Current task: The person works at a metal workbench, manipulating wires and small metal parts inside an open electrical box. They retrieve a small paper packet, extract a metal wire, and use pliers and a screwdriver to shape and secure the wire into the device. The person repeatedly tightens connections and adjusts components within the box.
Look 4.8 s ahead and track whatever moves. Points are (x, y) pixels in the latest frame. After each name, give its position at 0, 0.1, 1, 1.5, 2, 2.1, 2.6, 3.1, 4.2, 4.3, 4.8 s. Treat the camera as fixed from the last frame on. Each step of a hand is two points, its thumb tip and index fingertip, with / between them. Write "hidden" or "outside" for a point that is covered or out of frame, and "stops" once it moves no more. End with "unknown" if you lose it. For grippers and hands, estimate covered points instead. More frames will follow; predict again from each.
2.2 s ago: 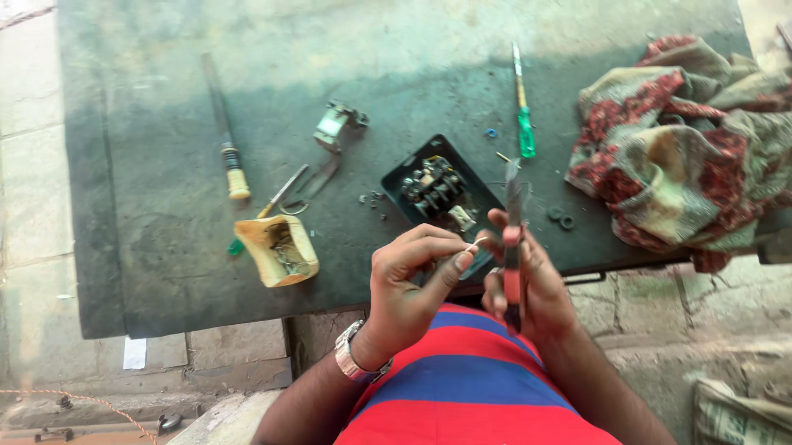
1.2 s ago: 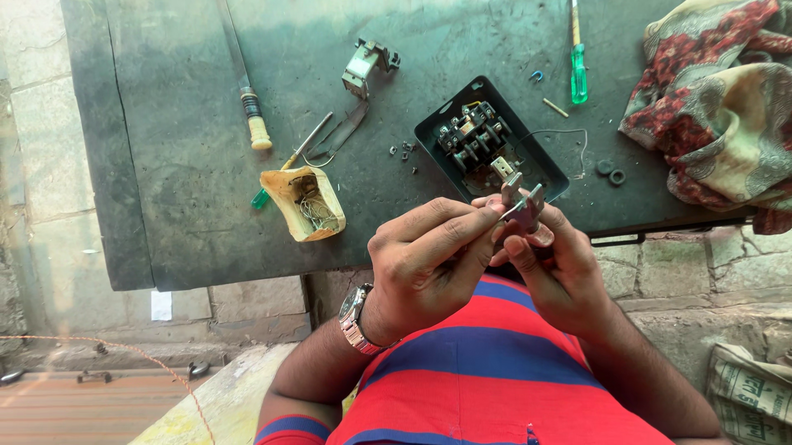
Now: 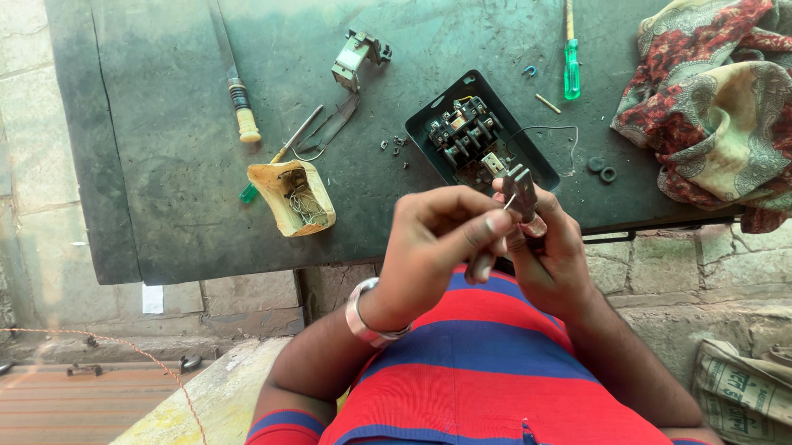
pliers with red and black handles: (526, 208) (530, 203) (535, 200) (534, 204) (540, 202) (536, 201) (535, 198) (537, 196) (553, 200) (554, 200) (551, 212)
short white wire: (509, 203) (511, 197) (517, 190) (509, 196) (495, 190) (504, 188) (513, 193) (509, 200) (517, 202) (517, 202) (505, 205)
left hand: (500, 215)/(513, 216) (496, 209)/(515, 214) (494, 219)/(511, 204) (498, 225)/(496, 210) (493, 206)/(478, 176) (490, 208)/(494, 184) (500, 206)/(501, 191) (503, 221)/(512, 202) (512, 218)/(511, 198) (507, 220)/(513, 202) (510, 259)/(516, 239)
right hand: (504, 222)/(505, 187) (504, 221)/(503, 187) (509, 219)/(506, 183) (510, 219)/(509, 187) (514, 215)/(512, 185) (513, 214)/(511, 184) (514, 209)/(516, 184) (514, 208)/(517, 183) (514, 212)/(517, 183) (513, 213)/(518, 184) (509, 225)/(519, 193)

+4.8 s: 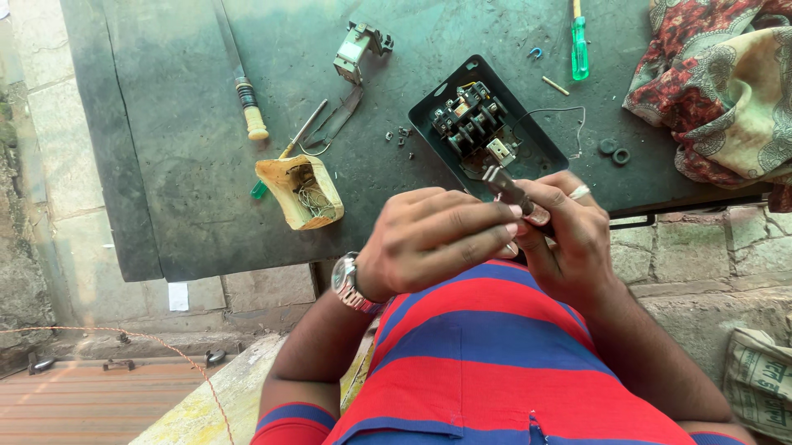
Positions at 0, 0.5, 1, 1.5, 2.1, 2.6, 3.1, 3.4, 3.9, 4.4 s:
pliers with red and black handles: (522, 203) (509, 216) (775, 128) (579, 189) (712, 98) (650, 120) stops
short white wire: (497, 198) (492, 232) (485, 273) (496, 251) (488, 228) (501, 230) (499, 225) (503, 220) (515, 220) (526, 230)
left hand: (502, 253)/(506, 231) (458, 229)/(467, 232) (474, 270)/(478, 276) (475, 274)/(489, 271) (509, 261)/(517, 244) (504, 260)/(521, 244) (500, 240)/(500, 231) (499, 225)/(493, 223) (504, 224)/(508, 221) (523, 239)/(522, 242)
right hand: (505, 218)/(514, 184) (510, 217)/(520, 183) (607, 204)/(610, 186) (596, 214)/(582, 184) (698, 112)/(728, 88) (513, 232)/(508, 227) (513, 225)/(510, 218) (520, 225)/(511, 215) (527, 224)/(521, 219) (537, 229)/(536, 221)

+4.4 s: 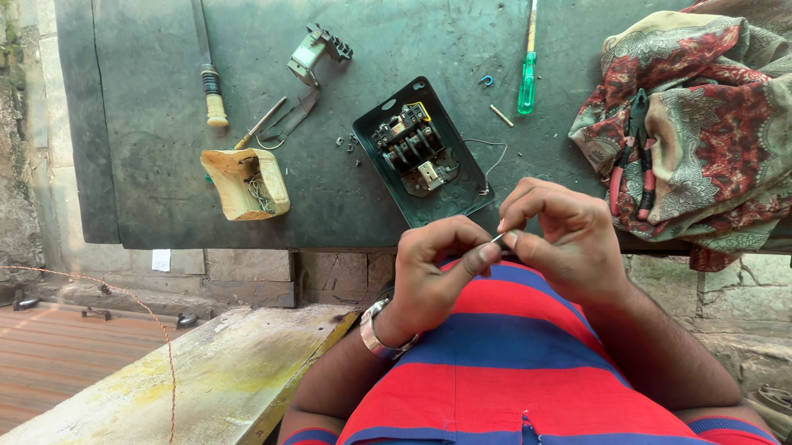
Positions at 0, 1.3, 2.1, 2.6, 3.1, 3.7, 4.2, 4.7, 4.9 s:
short white wire: (497, 239) (468, 221) (425, 231) (427, 213) (411, 222) (353, 186) (387, 190) stops
large green-handled screwdriver: (530, 57) (530, 57) (530, 57) (530, 57) (530, 57) (567, 18) (359, 101) (324, 112) (311, 115)
left hand: (491, 248)/(491, 250) (470, 229)/(456, 236) (417, 229)/(416, 234) (413, 217)/(424, 216) (400, 221)/(406, 222) (347, 184)/(345, 186) (383, 190)/(373, 195) (385, 186)/(377, 190) (383, 182)/(376, 187)
right hand: (510, 239)/(508, 231) (472, 225)/(490, 223) (488, 202)/(503, 203) (566, 109)/(579, 85) (543, 75)/(555, 55) (608, 43)/(625, 20) (405, 103)/(441, 60) (376, 124)/(381, 76) (366, 135)/(357, 83)

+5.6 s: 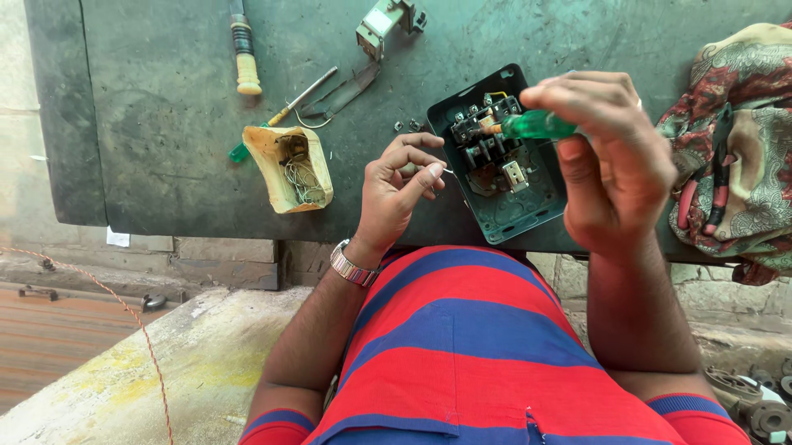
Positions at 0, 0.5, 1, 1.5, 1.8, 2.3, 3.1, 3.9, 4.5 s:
short white wire: (447, 171) (448, 165) (471, 168) (481, 169) (504, 179) (520, 189) (521, 193) (525, 181) (501, 134)
large green-handled screwdriver: (517, 126) (647, 126) (532, 166) (544, 165) (571, 165) (583, 194) (582, 185) (597, 179) (557, 119)
left hand: (436, 168)/(440, 169) (434, 164)/(441, 161) (456, 187)/(461, 170) (458, 182)/(467, 177) (486, 205)/(488, 194) (505, 215)/(508, 213) (494, 197)/(501, 188) (502, 192)/(503, 191) (478, 146)/(458, 106)
right hand: (534, 142)/(551, 97) (567, 115)/(580, 83) (487, 169)/(484, 154) (502, 167)/(497, 158) (520, 161)/(517, 145) (534, 190)/(531, 184) (531, 181)/(525, 156) (545, 166)/(544, 160) (518, 108)/(523, 96)

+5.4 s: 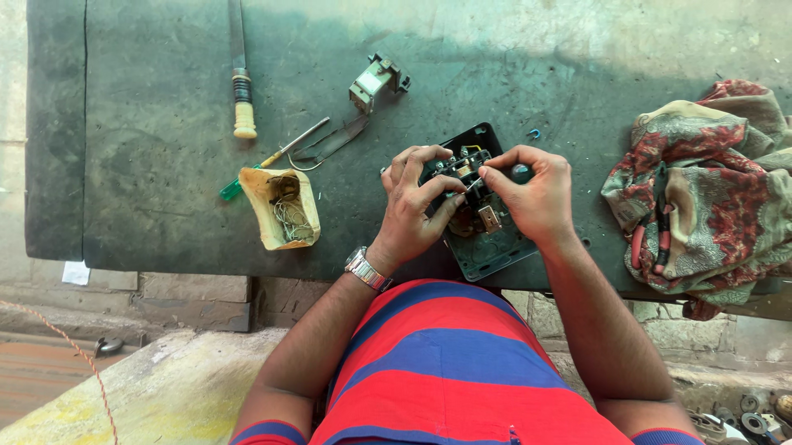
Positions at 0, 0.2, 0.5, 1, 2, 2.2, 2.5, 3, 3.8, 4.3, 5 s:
short white wire: (474, 184) (475, 183) (482, 185) (490, 216) (474, 186) (471, 184) (473, 181) (476, 180) (485, 175) (476, 180) hidden
large green-handled screwdriver: (520, 174) (524, 171) (534, 165) (538, 182) (520, 181) (517, 180) (514, 180) (519, 182) (582, 180) (515, 194) (500, 197)
left hand: (459, 203)/(459, 191) (463, 196)/(461, 186) (466, 201)/(466, 189) (471, 234)/(474, 222) (468, 199)/(453, 162) (468, 194)/(454, 164) (471, 190)/(454, 163) (471, 188)/(454, 168) (472, 184)/(474, 179) (477, 188)/(479, 179) (482, 194)/(483, 187)
right hand: (486, 168)/(491, 164) (485, 169)/(490, 163) (495, 171)/(493, 158) (498, 197)/(493, 187) (489, 177)/(495, 178) (486, 174)/(494, 173) (485, 172)/(493, 175) (491, 171)/(499, 175) (562, 139)/(557, 136) (564, 176)/(565, 161) (561, 188)/(548, 179)

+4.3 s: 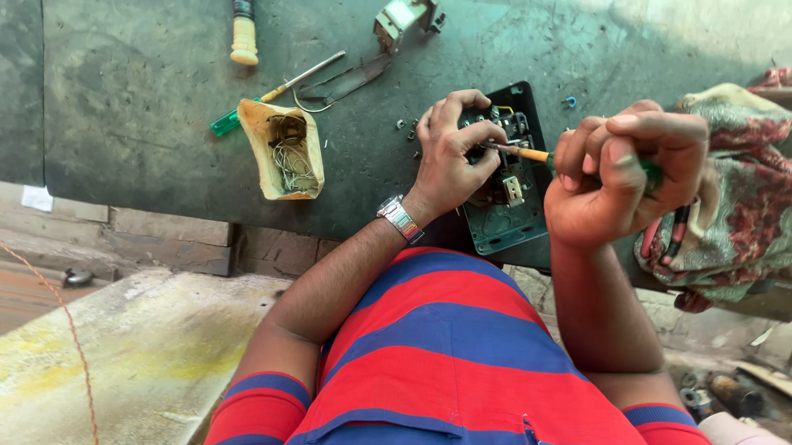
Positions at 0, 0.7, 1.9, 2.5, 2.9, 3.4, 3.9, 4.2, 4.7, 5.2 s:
short white wire: (495, 145) hidden hidden hidden hidden hidden (509, 138) (501, 132) (495, 136) (495, 129)
large green-handled screwdriver: (563, 161) (550, 161) (526, 160) (531, 162) (535, 153) (516, 151) (540, 136) (525, 133) (505, 134) (503, 136)
left hand: (495, 154)/(498, 144) (498, 161)/(501, 154) (487, 164)/(487, 153) (485, 152)/(489, 141) (487, 151)/(492, 136) (489, 155)/(493, 143) (482, 152)/(500, 129) (477, 145)/(496, 120) (474, 147)/(492, 124) (474, 141)/(489, 119)
right hand: (628, 145)/(631, 128) (634, 156)/(609, 147) (556, 160)/(523, 138) (531, 162)/(527, 122) (554, 144)/(532, 129) (587, 118)/(567, 154) (602, 95)/(578, 135) (581, 95)/(561, 135) (564, 75)/(561, 119) (540, 115)/(518, 115)

